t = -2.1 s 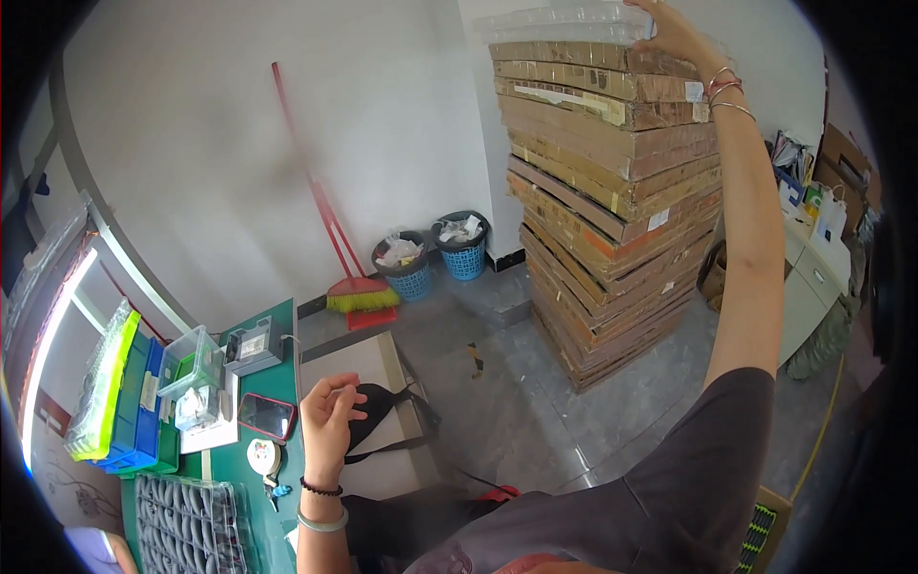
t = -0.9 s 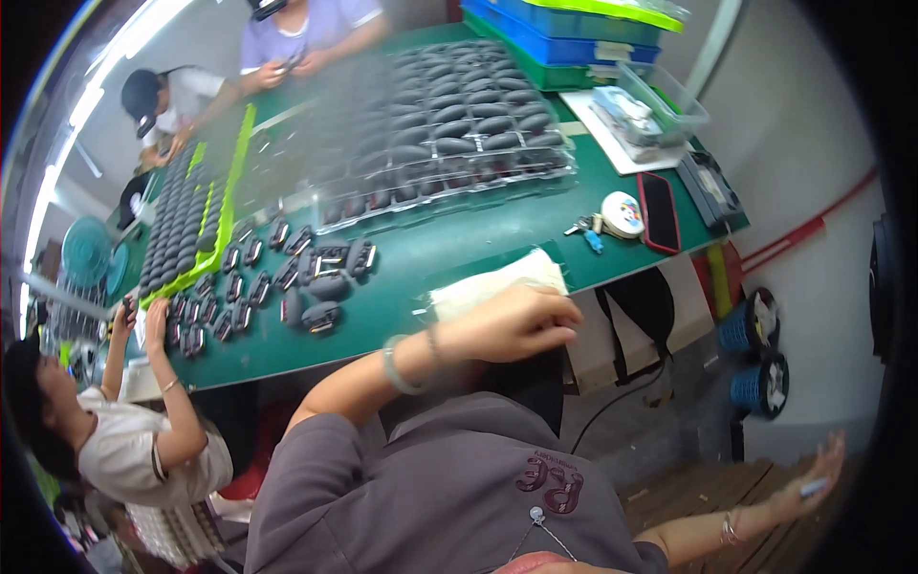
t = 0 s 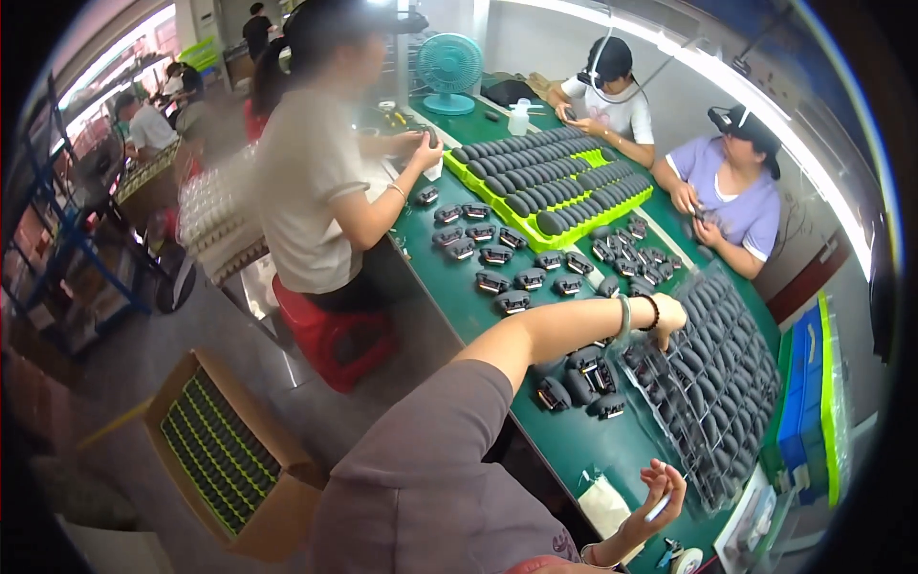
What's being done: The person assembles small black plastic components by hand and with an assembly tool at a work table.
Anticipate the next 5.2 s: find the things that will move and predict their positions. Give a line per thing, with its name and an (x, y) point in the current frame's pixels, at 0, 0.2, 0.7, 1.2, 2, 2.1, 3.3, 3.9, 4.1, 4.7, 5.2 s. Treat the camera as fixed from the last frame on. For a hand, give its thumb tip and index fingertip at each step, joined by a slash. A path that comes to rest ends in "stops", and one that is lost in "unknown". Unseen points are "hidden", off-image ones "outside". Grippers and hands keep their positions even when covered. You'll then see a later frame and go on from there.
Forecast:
white-handled pick tool: (658, 507) (665, 505) (671, 470) (651, 471) (685, 464) (685, 464) (688, 467) (687, 464) (685, 461) stops
black oval plastic component: hidden hidden (675, 429) (645, 441) (650, 406) (649, 409) (649, 414) stops
left hand: (661, 348)/(664, 326) (693, 337)/(684, 328) (672, 424)/(667, 435) (644, 455)/(657, 438) (643, 425)/(664, 398) (640, 427)/(662, 401) (639, 434)/(664, 406) stops
right hand: (668, 475)/(670, 464) (674, 468)/(676, 459) (667, 446)/(684, 437) (641, 463)/(655, 442) (714, 470)/(670, 452) (714, 466)/(670, 452) (707, 461)/(669, 451) (703, 454)/(668, 450) (704, 452)/(669, 448) (700, 454)/(668, 450) (696, 450)/(670, 448)

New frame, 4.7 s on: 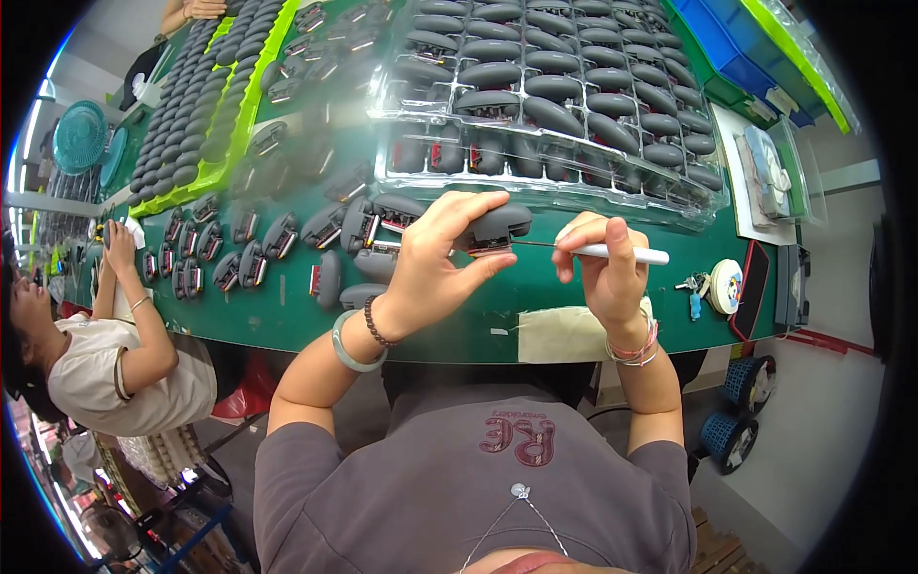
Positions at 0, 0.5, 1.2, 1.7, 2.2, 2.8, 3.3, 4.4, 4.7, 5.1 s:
white-handled pick tool: (605, 251) (597, 233) (596, 232) (603, 251) (599, 246) (601, 253) (596, 238) (588, 229) (586, 227) (575, 223)
right hand: (622, 217)/(565, 246) (611, 198)/(568, 234) (609, 195)/(569, 233) (624, 219)/(566, 249) (620, 212)/(567, 246) (623, 222)/(565, 253) (617, 203)/(570, 241) unknown

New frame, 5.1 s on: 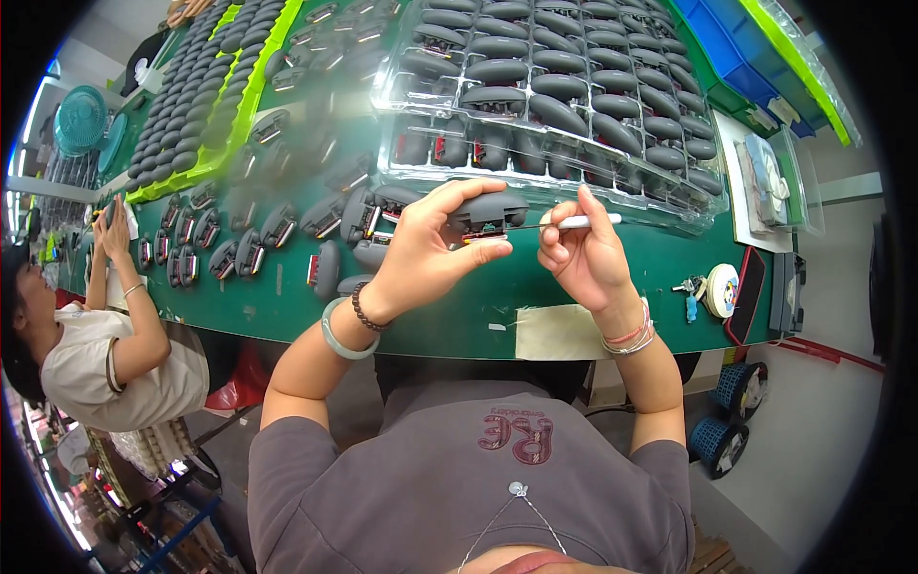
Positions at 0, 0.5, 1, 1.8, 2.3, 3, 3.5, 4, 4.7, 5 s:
white-handled pick tool: (577, 221) (611, 226) (610, 235) (596, 235) (603, 228) (607, 218) (605, 208) (607, 208) (619, 247) (609, 252)
black oval plastic component: (429, 65) (429, 65) (429, 65) (429, 65) (429, 65) (429, 65) (429, 65) (436, 69) (536, 207) (531, 210)
left hand: (505, 248)/(500, 185) (497, 235)/(490, 177) (500, 242)/(495, 178) (506, 258)/(506, 190) (498, 242)/(494, 181) (180, 201)/(163, 198) (187, 185)/(174, 186) (424, 81)/(431, 55) (523, 199)/(534, 178) (533, 216)/(540, 188)
right hand: (592, 187)/(561, 218) (644, 195)/(590, 221) (637, 202)/(585, 230) (616, 200)/(570, 235) (628, 197)/(578, 225) (628, 182)/(591, 213) (626, 180)/(589, 204) (625, 178)/(587, 201) (577, 222)/(581, 207) (559, 226)/(582, 209)

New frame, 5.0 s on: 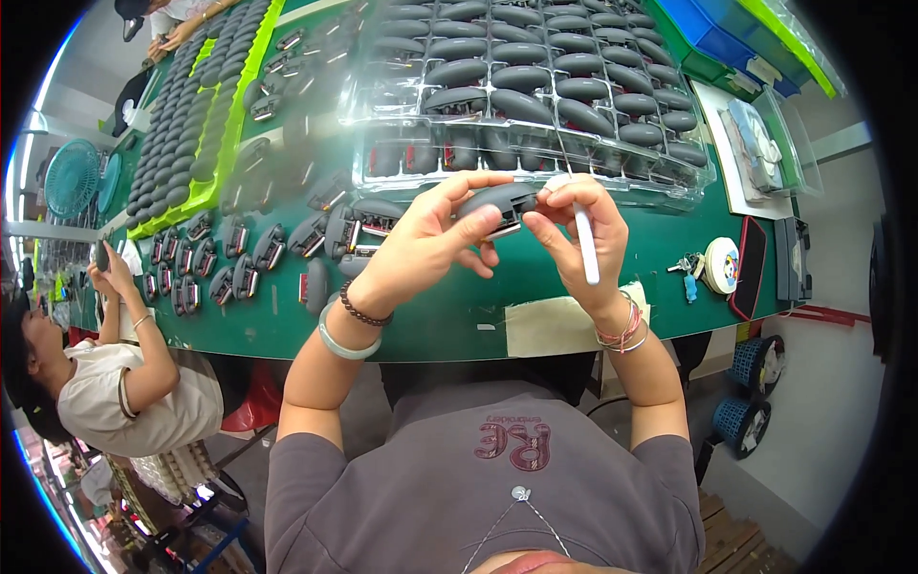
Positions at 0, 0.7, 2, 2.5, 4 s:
white-handled pick tool: (585, 238) (612, 231) (574, 207) (599, 210) (606, 204)
black oval plastic component: (498, 207) (474, 194) (482, 202) (474, 194) hidden
left hand: (499, 212)/(508, 183) (496, 232)/(491, 164) (498, 237)/(494, 176) (495, 225)/(488, 173) (349, 10)/(328, 6)
right hand: (530, 219)/(551, 198) (668, 206)/(570, 223) (594, 166)/(560, 208) (625, 171)/(575, 211) (624, 171)/(585, 209)

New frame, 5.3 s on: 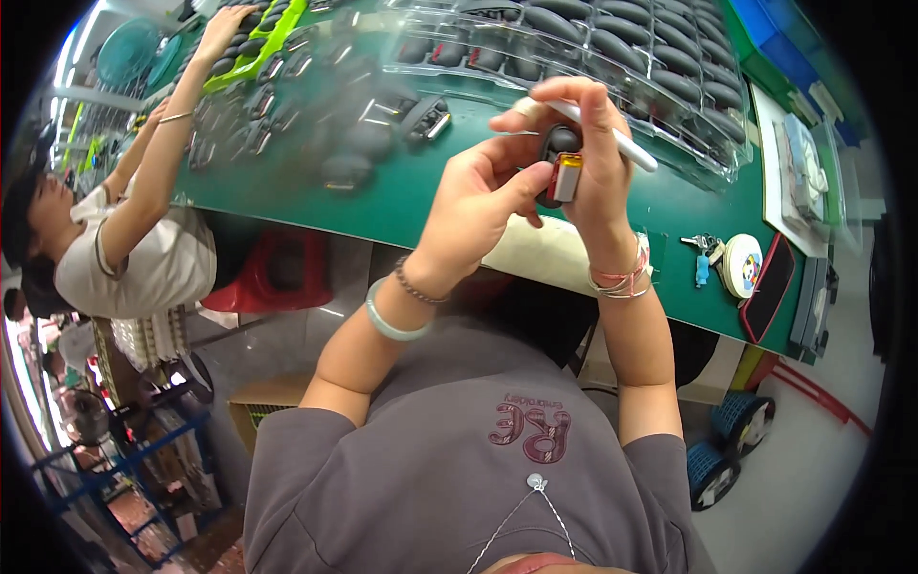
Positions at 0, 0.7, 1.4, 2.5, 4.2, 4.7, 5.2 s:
white-handled pick tool: (595, 126) (599, 137) (607, 131) (655, 153) hidden (595, 135) (595, 135)
black oval plastic component: (561, 165) (559, 129) (568, 150) (497, 104) (476, 99) stops
left hand: (545, 166)/(548, 146) (357, 279)/(362, 288) (362, 299)/(364, 294) (507, 150)/(505, 87) (493, 145)/(487, 85) unknown
right hand: (604, 86)/(534, 100) (598, 113)/(557, 154) (597, 86)/(545, 117) (693, 129)/(607, 139) unknown

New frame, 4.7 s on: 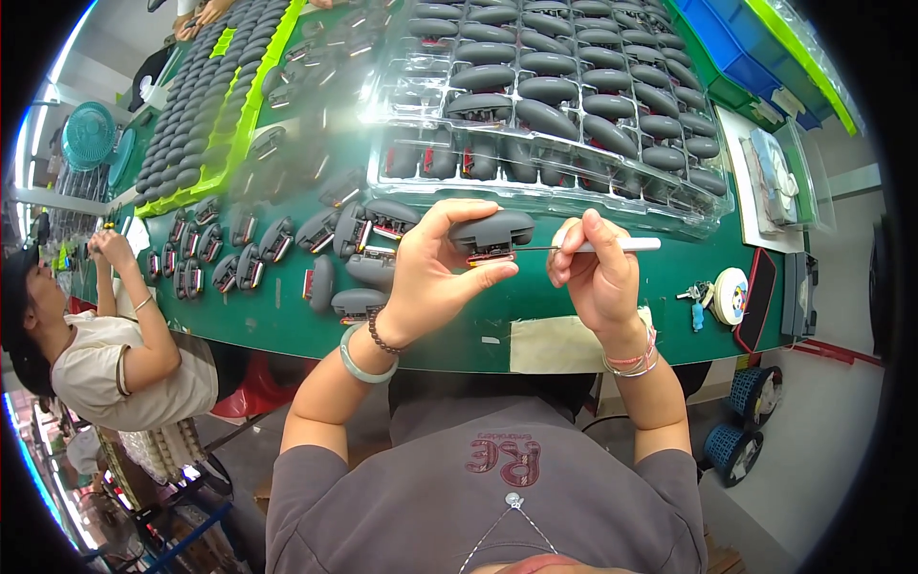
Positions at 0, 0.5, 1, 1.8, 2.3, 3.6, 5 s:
white-handled pick tool: (602, 245) (601, 244) (579, 234) (616, 231) (621, 223) (654, 234) (627, 251)
black oval plastic component: (492, 234) (493, 233) (490, 231) (487, 239) (291, 60) hidden hidden
black oval plastic component: (432, 29) (432, 29) (432, 29) (432, 29) (432, 29) (464, 70) (504, 226)
right hand: (598, 213)/(571, 251) (598, 212)/(572, 249) (579, 201)/(565, 236) (640, 193)/(604, 232) (635, 188)/(606, 223) (671, 210)/(617, 203) (610, 222)/(578, 254)

